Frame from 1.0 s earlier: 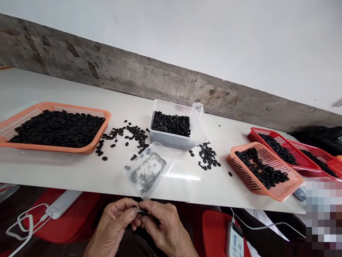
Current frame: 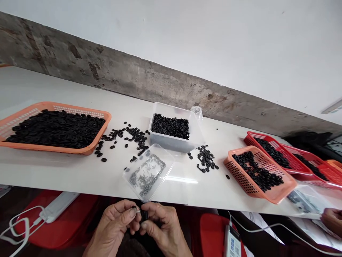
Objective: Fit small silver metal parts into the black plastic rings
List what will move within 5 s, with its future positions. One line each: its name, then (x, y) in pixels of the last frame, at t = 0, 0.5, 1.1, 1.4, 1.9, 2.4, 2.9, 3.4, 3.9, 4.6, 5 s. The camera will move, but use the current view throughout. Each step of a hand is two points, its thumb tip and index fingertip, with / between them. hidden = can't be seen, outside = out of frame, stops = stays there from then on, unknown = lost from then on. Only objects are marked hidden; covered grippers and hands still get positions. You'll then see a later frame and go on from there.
black oval plastic ring: (145, 215) (145, 215) (141, 216) (140, 217) (139, 217) (138, 220) (137, 219) (135, 220) (140, 220) (142, 215) (140, 210)
left hand: (139, 207)/(140, 212) (140, 209)/(140, 215) (137, 210)/(136, 215) (138, 212)/(138, 217) (136, 209)/(141, 216) (136, 210)/(136, 226) (136, 208)/(138, 222) (136, 210)/(135, 226) (141, 211)/(139, 227) (143, 209)/(146, 217) (140, 210)/(142, 207)
right hand: (142, 223)/(140, 213) (143, 223)/(141, 208) (137, 226)/(137, 207) (138, 227)/(136, 211) (138, 226)/(136, 210) (135, 229)/(135, 215) (132, 230)/(135, 216) (131, 231)/(133, 214) (133, 236)/(137, 214) (135, 229)/(136, 209) (133, 218)/(139, 207)

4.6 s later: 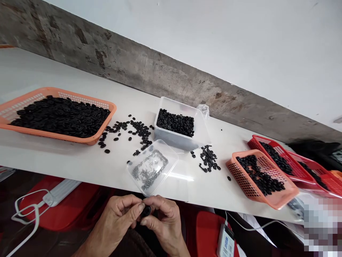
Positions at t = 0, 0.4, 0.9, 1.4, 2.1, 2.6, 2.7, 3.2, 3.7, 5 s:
black oval plastic ring: (146, 211) (144, 205) (141, 204) (141, 207) (140, 214) (140, 215) (140, 215) (140, 213) (138, 214) (134, 211)
left hand: (147, 204)/(149, 213) (144, 206)/(146, 203) (143, 206)/(144, 206) (143, 208)/(144, 205) (138, 214)/(140, 208) (139, 212)/(139, 209) (139, 212)/(139, 210) (141, 217)/(142, 205) (136, 218)/(138, 205) (135, 210)/(138, 208)
right hand: (140, 224)/(141, 204) (137, 213)/(143, 202) (145, 205)/(140, 205) (145, 208)/(141, 200) (144, 215)/(139, 206) (143, 222)/(140, 208) (144, 221)/(140, 209) (146, 211)/(142, 203) (143, 213)/(137, 207) (138, 215)/(130, 202)

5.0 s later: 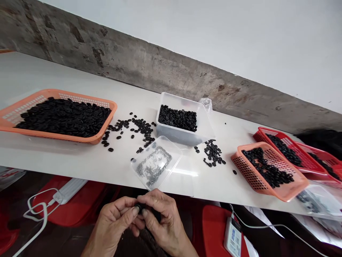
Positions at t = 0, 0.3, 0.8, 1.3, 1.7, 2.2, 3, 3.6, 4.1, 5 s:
black oval plastic ring: (140, 208) (140, 205) (142, 206) (142, 208) (142, 208) (144, 211) stops
left hand: (141, 206)/(144, 205) (141, 201)/(143, 196) (141, 201)/(140, 215) (141, 202)/(137, 220) (143, 205)/(138, 222) (141, 208)/(143, 225) (142, 203)/(138, 228) (145, 205)/(147, 222) (143, 206)/(146, 226) (143, 208)/(148, 229)
right hand: (144, 212)/(135, 199) (138, 219)/(134, 195) (138, 215)/(137, 196) (136, 219)/(134, 197) (138, 216)/(138, 196) (140, 219)/(139, 200) (139, 223)/(139, 198) (143, 225)/(145, 198) (141, 226)/(142, 199) (140, 227)/(142, 200)

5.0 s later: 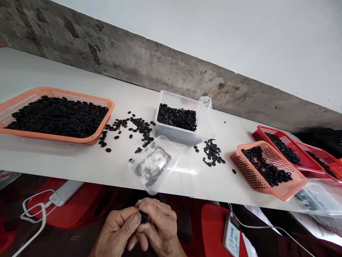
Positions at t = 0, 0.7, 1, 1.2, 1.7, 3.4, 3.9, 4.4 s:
black oval plastic ring: (143, 217) (144, 217) (143, 218) (142, 218) (138, 214) (94, 155) hidden hidden
left hand: (142, 211)/(147, 233) (142, 213)/(148, 234) (141, 211)/(150, 229) (141, 212)/(150, 232) (140, 209)/(142, 231) (90, 151)/(101, 157) (120, 138)/(120, 135) (131, 131)/(130, 128)
right hand: (138, 233)/(140, 204) (138, 232)/(139, 206) (137, 231)/(138, 207) (138, 231)/(137, 207) (134, 223)/(133, 204) (140, 209)/(141, 186) (151, 188)/(146, 185) (156, 168)/(154, 170)

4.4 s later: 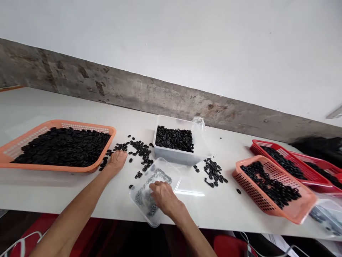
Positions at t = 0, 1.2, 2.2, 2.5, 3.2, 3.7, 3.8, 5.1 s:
small black plastic insert: hidden (145, 202) (146, 215) (144, 216) (145, 216) (146, 213) (145, 214) (71, 215)
small silver metal part: hidden (150, 204) (148, 213) (147, 215) (146, 214) (148, 215) (147, 216) (74, 216)
left hand: (130, 155)/(128, 151) (149, 205)/(148, 196) (145, 210)/(144, 213) (144, 211)/(143, 215) (145, 213)/(144, 215) (148, 213)/(149, 213) (147, 214)/(148, 216) (72, 218)/(75, 214)
right hand: (156, 193)/(153, 196) (153, 201)/(150, 204) (154, 208)/(151, 212) (151, 210)/(149, 214) (149, 212)/(147, 217) stops

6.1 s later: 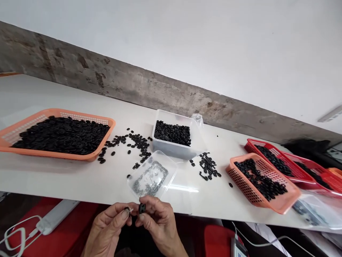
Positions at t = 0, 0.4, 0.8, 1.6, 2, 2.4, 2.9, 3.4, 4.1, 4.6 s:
black oval plastic ring: (142, 208) (160, 209) (157, 214) (157, 216) (152, 219) (148, 220) (146, 223) (142, 216) (142, 222) (142, 224)
small black plastic insert: (129, 210) (145, 210) (145, 210) (143, 214) (143, 216) hidden hidden hidden hidden hidden
small silver metal part: (131, 211) (148, 211) (147, 213) (146, 216) (146, 218) hidden hidden hidden hidden hidden
left hand: (128, 209)/(130, 206) (147, 210)/(148, 209) (148, 211)/(149, 211) (147, 213)/(147, 221) (147, 214)/(148, 220) (146, 216)/(147, 225) (146, 216)/(143, 234) (142, 213)/(141, 219) (137, 216)/(138, 227) (139, 217)/(138, 238)
right hand: (140, 215)/(138, 200) (159, 206)/(153, 207) (152, 220)/(151, 207) (153, 227)/(148, 212) (150, 228)/(144, 213) (145, 232)/(139, 216) (146, 238)/(137, 216) (138, 234)/(140, 201) (136, 239)/(132, 213) (139, 245)/(130, 213)

